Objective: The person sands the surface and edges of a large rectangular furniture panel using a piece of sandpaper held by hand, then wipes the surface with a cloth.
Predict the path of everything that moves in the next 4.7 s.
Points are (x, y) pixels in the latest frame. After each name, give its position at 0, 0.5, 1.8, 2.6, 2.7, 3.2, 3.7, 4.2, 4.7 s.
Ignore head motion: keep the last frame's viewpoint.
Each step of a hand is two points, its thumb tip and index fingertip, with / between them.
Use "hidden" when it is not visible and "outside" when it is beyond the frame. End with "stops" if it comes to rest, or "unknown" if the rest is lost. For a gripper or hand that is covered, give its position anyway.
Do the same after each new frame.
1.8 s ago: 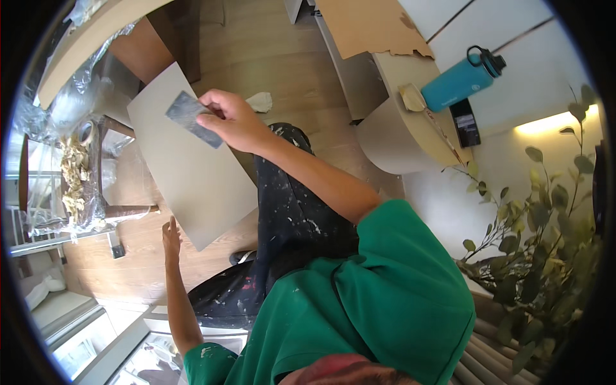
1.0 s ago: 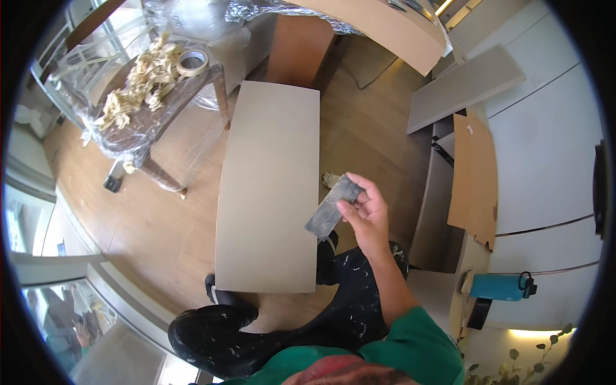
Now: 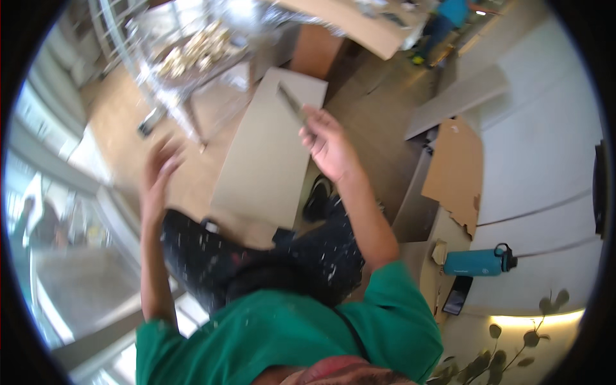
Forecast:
worn folded gray sandpaper: (295, 108) (263, 130) (262, 142) (247, 148) (229, 131) (192, 112) (221, 112) (215, 127) (209, 130)
folded blue-gray sandpaper: (394, 19) (394, 19) (394, 19) (394, 19) (394, 19) (371, 9) (255, 97) (242, 107) (279, 119)
left hand: (171, 163)/(165, 138) (269, 130)/(259, 110) (252, 140)/(256, 132) (237, 133)/(250, 136) (219, 117)/(230, 115) (191, 94)/(200, 89) (233, 90)/(235, 93) (217, 96)/(228, 104) (217, 109)/(226, 117)
right hand: (311, 120)/(304, 110) (272, 148)/(261, 144) (286, 140)/(273, 146) (257, 169)/(261, 141) (293, 106)/(302, 87) (382, 12)/(382, 14) (278, 77)/(272, 82) (249, 104)/(253, 93) (287, 115)/(280, 108)

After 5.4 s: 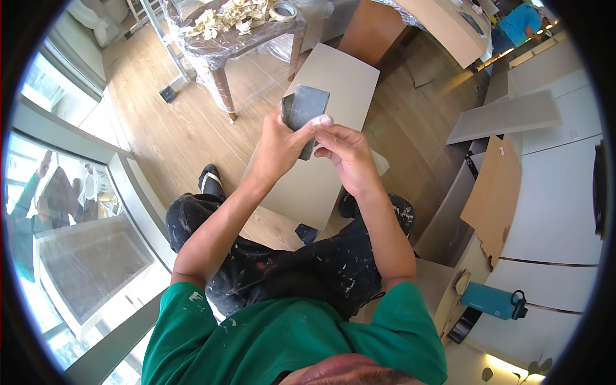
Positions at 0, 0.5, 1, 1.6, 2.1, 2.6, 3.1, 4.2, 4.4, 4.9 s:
worn folded gray sandpaper: (290, 114) (297, 111) (281, 121) (299, 123) (248, 88) (165, 101) (297, 116) (261, 130) (256, 147) (249, 167)
folded blue-gray sandpaper: (309, 116) (309, 114) (316, 116) (331, 121) (299, 98) hidden hidden hidden hidden hidden
left hand: (322, 114)/(316, 113) (324, 117)/(307, 99) (287, 90)/(307, 95) (327, 112)/(324, 110) (258, 78)/(265, 85) (137, 99)/(157, 84) (235, 115)/(239, 117) (113, 114)/(122, 102) (115, 111)/(122, 102) (117, 108)/(124, 101)
right hand: (323, 133)/(315, 132) (320, 134)/(317, 129) (337, 124)/(332, 124) (335, 123)/(333, 119) (304, 107)/(304, 94) (221, 30)/(221, 37) (298, 112)/(295, 104) (276, 145)/(259, 130) (273, 159)/(253, 148) (269, 167)/(251, 156)

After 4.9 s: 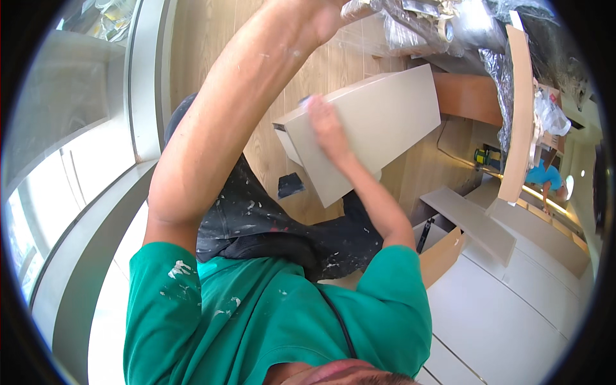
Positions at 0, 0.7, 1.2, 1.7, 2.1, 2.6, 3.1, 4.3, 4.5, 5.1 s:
worn folded gray sandpaper: (306, 103) (346, 87) (284, 118) (287, 118) (298, 110) (367, 83) (327, 96) hidden hidden hidden
right hand: (324, 119)/(318, 97) (339, 110)/(339, 89) (309, 128)/(305, 104) (308, 132)/(300, 110) (319, 125)/(310, 104) (361, 107)/(354, 87) (348, 108)/(340, 88) (304, 127)/(293, 119) (335, 112)/(330, 98) (334, 110)/(328, 98)

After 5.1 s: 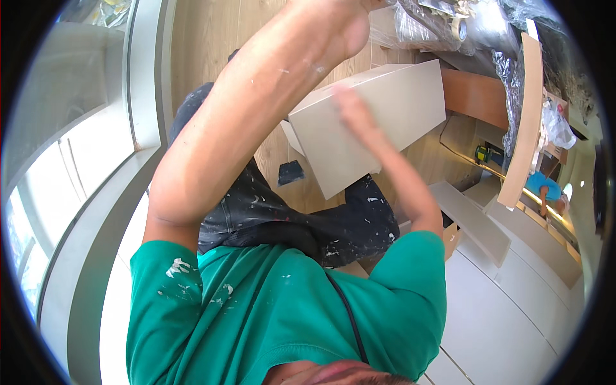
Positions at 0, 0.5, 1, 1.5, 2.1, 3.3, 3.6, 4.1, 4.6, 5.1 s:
large beige furniture panel: (372, 121) (372, 121) (372, 121) (372, 121) (372, 121) (369, 122) (344, 124) (338, 137) (340, 135) (342, 134)
worn folded gray sandpaper: hidden (365, 82) hidden hidden hidden (395, 139) (360, 150) (387, 143) (371, 93) (377, 95)
left hand: outside outside outside outside outside (329, 89)/(315, 79) (309, 66)/(295, 64) (303, 62)/(291, 70) stops
right hand: (341, 102)/(335, 90) (359, 99)/(352, 84) (318, 116)/(307, 101) (338, 108)/(329, 93) (317, 113)/(307, 101) (392, 139)/(387, 131) (362, 154)/(357, 146) (378, 161)/(389, 145) (366, 108)/(371, 89) (374, 108)/(377, 94)

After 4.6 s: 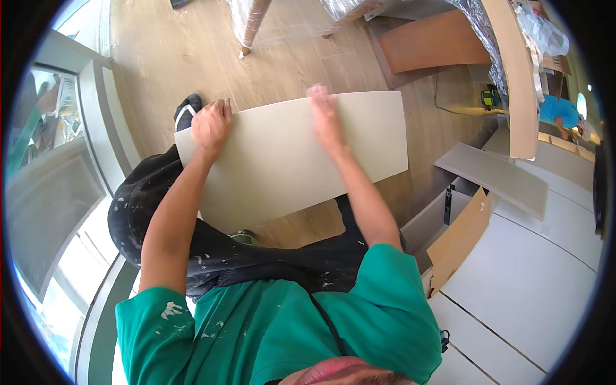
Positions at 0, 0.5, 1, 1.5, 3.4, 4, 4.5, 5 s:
large beige furniture panel: (294, 154) (297, 151) (300, 153) (303, 151) (300, 153) (299, 153) (310, 150) (310, 150)
worn folded gray sandpaper: (317, 91) (327, 90) (363, 87) (397, 90) (374, 91) (405, 100) (370, 160) (359, 141)
left hand: (228, 99)/(221, 112) (228, 100)/(221, 115) (226, 101)/(219, 115) (227, 98)/(220, 113) (229, 100)/(221, 115) (229, 101)/(222, 114) (278, 122)/(272, 113) (355, 135)/(360, 134)
right hand: (320, 110)/(315, 88) (330, 105)/(326, 89) (361, 101)/(358, 86) (387, 97)/(387, 85) (369, 105)/(371, 88) (408, 107)/(412, 95) (384, 164)/(379, 150) (374, 143)/(368, 137)

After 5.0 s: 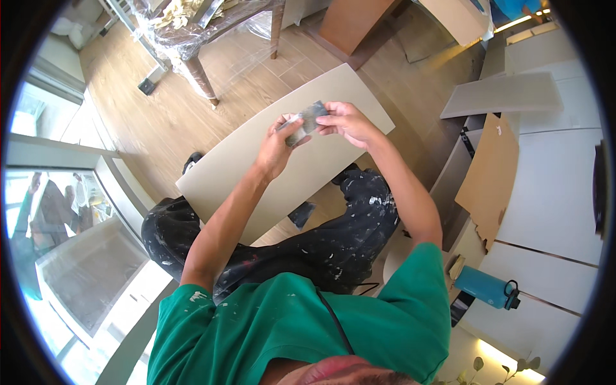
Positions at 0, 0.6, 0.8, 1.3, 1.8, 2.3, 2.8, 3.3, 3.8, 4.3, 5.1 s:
large beige furniture panel: (284, 154) (293, 153) (302, 149) (296, 147) (296, 144) (297, 145) (295, 146) (298, 148) (294, 151) stops
left hand: (295, 119)/(301, 116) (313, 82)/(315, 69) (329, 84)/(328, 69) (325, 76)/(332, 65) (327, 73)/(337, 63) (325, 74)/(336, 64) (320, 80)/(328, 68) (319, 88)/(320, 73) (308, 95)/(306, 79) (315, 88)/(316, 73) (285, 110)/(285, 93)
right hand: (318, 117)/(313, 115) (359, 99)/(370, 93) stops

